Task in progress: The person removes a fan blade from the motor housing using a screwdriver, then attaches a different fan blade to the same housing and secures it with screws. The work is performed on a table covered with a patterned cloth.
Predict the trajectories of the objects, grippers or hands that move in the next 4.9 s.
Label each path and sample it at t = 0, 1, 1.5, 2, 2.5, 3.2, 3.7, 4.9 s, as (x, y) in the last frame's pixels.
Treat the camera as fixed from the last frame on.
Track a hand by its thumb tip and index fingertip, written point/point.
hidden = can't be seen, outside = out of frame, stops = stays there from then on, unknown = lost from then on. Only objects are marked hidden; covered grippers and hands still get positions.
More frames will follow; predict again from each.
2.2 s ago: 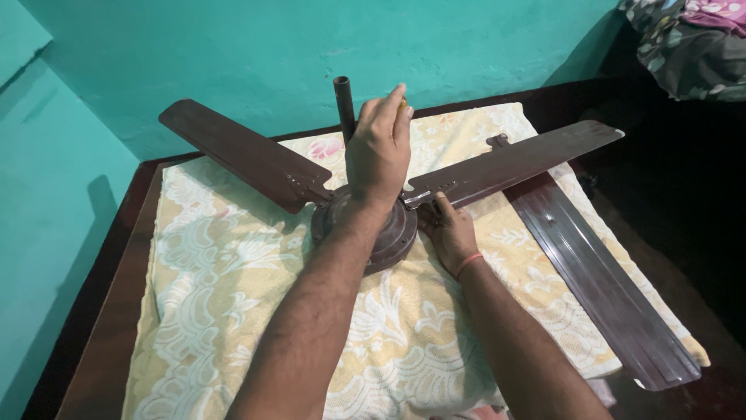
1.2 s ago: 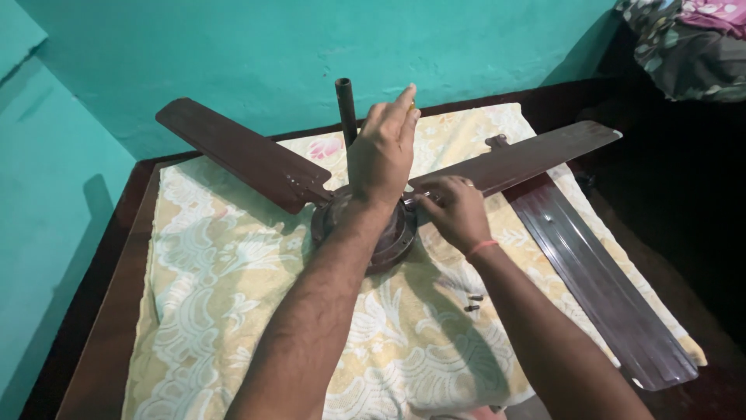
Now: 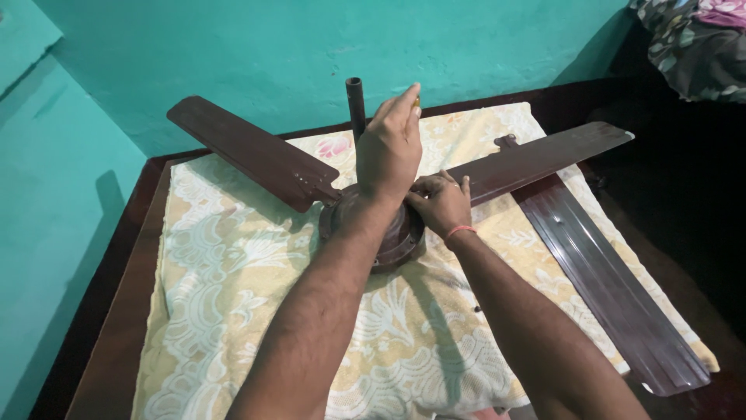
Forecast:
yellow-handled screwdriver: (416, 121) (458, 184) (470, 220) (433, 182) (411, 152) (411, 155) (410, 157) (418, 160)
small dark screw: hidden (457, 245) (466, 281) (464, 283) (464, 283) hidden hidden hidden
left hand: (417, 106)/(414, 81) (461, 138)/(459, 118) (475, 180)/(472, 161) (431, 144)/(427, 124) (407, 122)/(402, 101) (408, 123)/(401, 103) (406, 124)/(399, 105) (420, 123)/(421, 100)
right hand: (403, 194)/(410, 192) (458, 254)/(456, 246) (470, 287)/(467, 281) (467, 251)/(463, 241) (458, 191)/(447, 213) (448, 195)/(436, 203) (449, 198)/(435, 201) (453, 200)/(439, 202)

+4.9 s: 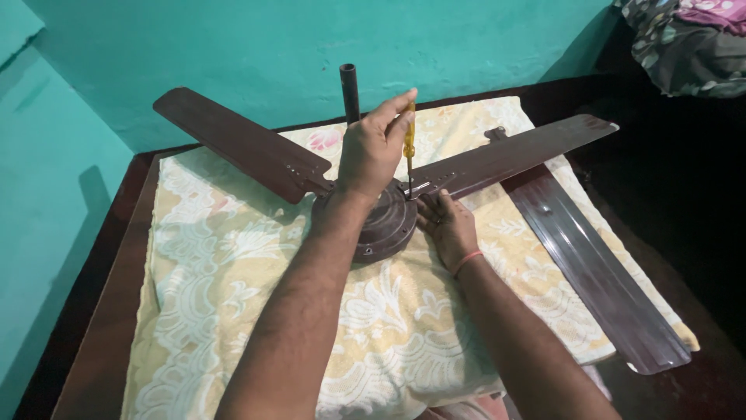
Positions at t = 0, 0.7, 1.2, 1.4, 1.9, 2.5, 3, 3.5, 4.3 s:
left hand: (411, 112)/(412, 88) (417, 112)/(420, 84) (420, 108)/(416, 84) (419, 111)/(418, 83) (424, 106)/(419, 84) (420, 106)/(417, 83) (421, 107)/(417, 83) (421, 106)/(420, 83) (427, 110)/(426, 87)

